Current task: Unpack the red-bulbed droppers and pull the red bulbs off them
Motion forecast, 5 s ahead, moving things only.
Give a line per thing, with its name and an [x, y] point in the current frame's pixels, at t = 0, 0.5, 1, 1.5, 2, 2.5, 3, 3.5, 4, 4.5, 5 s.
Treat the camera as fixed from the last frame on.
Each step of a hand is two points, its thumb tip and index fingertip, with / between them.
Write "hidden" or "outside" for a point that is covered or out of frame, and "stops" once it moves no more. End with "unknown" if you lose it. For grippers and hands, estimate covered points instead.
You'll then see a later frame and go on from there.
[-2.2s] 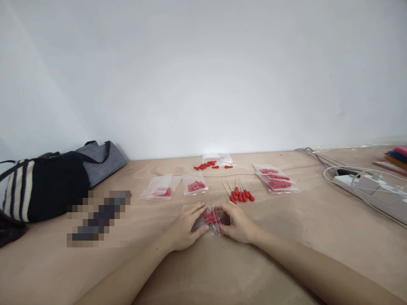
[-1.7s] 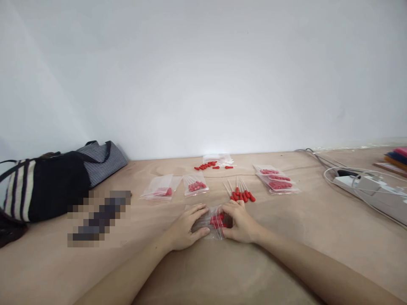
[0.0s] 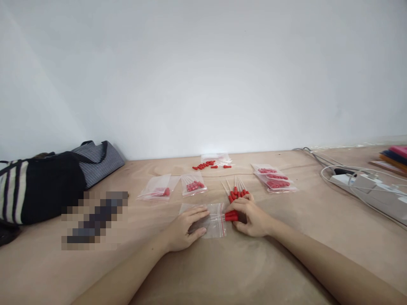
clear zip bag: [204, 220] [196, 217] [187, 212] [183, 212] [178, 213] stops
bunch of red-bulbed droppers: [226, 218] [234, 217] [229, 201] [223, 197] [222, 201] [227, 197] [226, 198] [227, 197] [226, 198] [224, 197] [223, 195]
left hand: [205, 230]/[212, 213] [198, 227]/[205, 211] [188, 222]/[193, 207] [197, 220]/[203, 210] [215, 211]/[216, 202] [224, 207]/[226, 192] [230, 210]/[229, 196] [226, 209]/[225, 196] [223, 205]/[227, 197] [226, 206]/[229, 198] [212, 200]/[215, 190]
right hand: [235, 227]/[225, 217] [237, 223]/[235, 221] [232, 204]/[230, 206] [220, 199]/[220, 197] [228, 223]/[225, 198] [232, 226]/[227, 197] [230, 227]/[227, 192] [237, 215]/[230, 196] [233, 212]/[228, 200] [228, 206]/[225, 201] [228, 208]/[226, 202]

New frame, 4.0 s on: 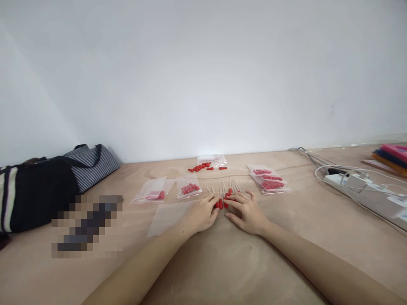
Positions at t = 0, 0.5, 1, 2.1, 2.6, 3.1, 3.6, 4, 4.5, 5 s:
clear zip bag: [172, 218] [172, 218] [171, 215] [152, 191] stops
clear zip bag: [188, 187] [188, 187] [188, 187] [188, 187] [188, 185] [191, 203] [191, 211] [192, 213] [195, 217] [197, 220]
left hand: [218, 208]/[222, 199] [221, 208]/[224, 201] [207, 203]/[210, 192] [145, 189]/[152, 193] [185, 196]/[186, 195] [198, 217]/[198, 225] [202, 222]/[203, 230] [203, 223]/[204, 232] [205, 220]/[216, 217] [212, 220]/[216, 225]
right hand: [227, 215]/[223, 202] [223, 208]/[220, 204] [223, 210]/[221, 205] [218, 225]/[215, 226] [226, 217]/[222, 220] [226, 216]/[221, 217] [216, 219]/[211, 220] [211, 221]/[212, 225] [216, 220]/[221, 228] [218, 223]/[221, 231]

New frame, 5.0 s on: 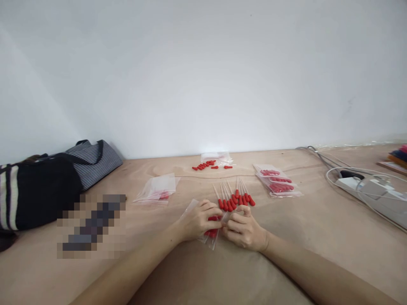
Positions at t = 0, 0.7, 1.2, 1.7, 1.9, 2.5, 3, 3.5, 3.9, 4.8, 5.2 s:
bunch of red-bulbed droppers: hidden hidden hidden hidden hidden [207, 229] [206, 229] [206, 228] [210, 230] [256, 202] [259, 190]
left hand: [219, 224]/[222, 228] [218, 223]/[217, 227] [217, 229]/[219, 237] [217, 226]/[218, 234] [213, 224]/[216, 230] [205, 242]/[210, 212] [204, 239]/[210, 214] [204, 237]/[210, 213] [203, 239]/[208, 215] [197, 234]/[202, 212] [198, 235]/[202, 213]
right hand: [225, 228]/[227, 235] [221, 231]/[222, 235] [224, 230]/[223, 235] [222, 232]/[222, 236] [223, 232]/[223, 236] [227, 244]/[220, 242] [223, 234]/[216, 233] [211, 239]/[215, 226] [216, 239]/[215, 229] [258, 209]/[255, 203] [256, 191]/[259, 189]

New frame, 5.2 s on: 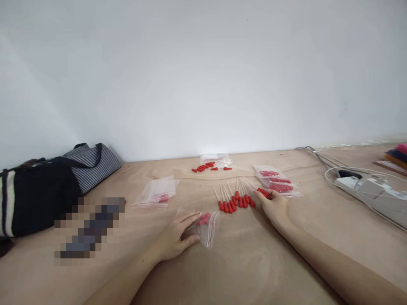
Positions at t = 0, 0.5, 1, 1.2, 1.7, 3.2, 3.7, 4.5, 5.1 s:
bunch of red-bulbed droppers: [259, 191] [253, 195] [253, 198] stops
small bunch of red-bulbed droppers: [200, 219] [201, 219] [201, 219] [201, 219] [201, 219] [214, 230] [252, 197] [249, 197] [246, 200]
left hand: [199, 237]/[203, 215] [199, 237]/[203, 215] [198, 237]/[203, 215] [199, 237]/[203, 215] [200, 236]/[203, 215] [198, 238]/[202, 217] [196, 233]/[198, 214] [197, 233]/[199, 214] [207, 250]/[209, 218]
right hand: [256, 192]/[259, 190] [252, 194]/[254, 197] [256, 196]/[260, 196] [247, 202]/[246, 200] [212, 223]/[208, 215] [219, 234]/[210, 230] [257, 198]/[252, 193] [242, 202]/[243, 201] [238, 214]/[237, 206]

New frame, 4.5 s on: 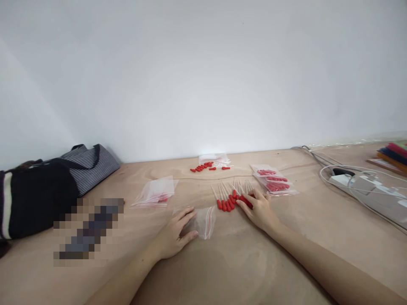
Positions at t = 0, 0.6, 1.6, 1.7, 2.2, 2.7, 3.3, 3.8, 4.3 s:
clear zip bag: [195, 222] [189, 224] [149, 196] stops
clear zip bag: [152, 198] [152, 198] [152, 198] [152, 198] [172, 203] [194, 230] [196, 228] [199, 226] [200, 226]
bunch of red-bulbed droppers: hidden hidden hidden hidden hidden [194, 232] [202, 231] [208, 232] [208, 232]
left hand: [196, 232]/[198, 214] [206, 248]/[207, 217] [153, 209]/[163, 207] [155, 208]/[163, 207] [182, 208]/[179, 217] [202, 260]/[212, 217] [215, 249]/[212, 213] [226, 256]/[221, 204] [224, 249]/[225, 220]
right hand: [240, 201]/[241, 200] [236, 212]/[235, 205] [239, 212]/[235, 208] [239, 211]/[235, 208] [239, 211]/[235, 208] [231, 230]/[225, 230] [222, 232]/[218, 232] [225, 228]/[221, 229] [224, 232]/[222, 234]

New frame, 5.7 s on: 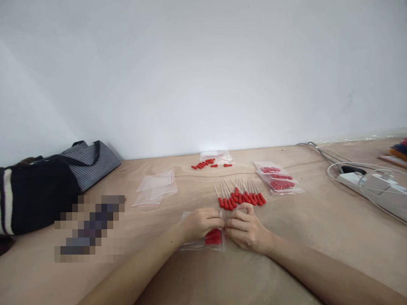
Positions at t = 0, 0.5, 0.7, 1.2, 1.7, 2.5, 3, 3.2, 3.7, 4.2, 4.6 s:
clear zip bag: [203, 232] [201, 233] [202, 234] [206, 230] [203, 230] [202, 232] [203, 233] [204, 232] [203, 231] [191, 227] [193, 226]
bunch of red-bulbed droppers: [209, 238] [208, 241] [208, 241] [211, 234] [210, 233] [210, 233] [212, 234] [220, 229] [231, 234] [244, 229] [242, 194]
left hand: [222, 226]/[222, 233] [223, 226]/[217, 235] [225, 230]/[218, 237] [214, 242]/[217, 209] [210, 245]/[216, 214] [211, 246]/[216, 216] [210, 247]/[215, 218] [209, 246]/[214, 219] [207, 245]/[216, 220] [191, 240]/[201, 219] [193, 239]/[202, 216]

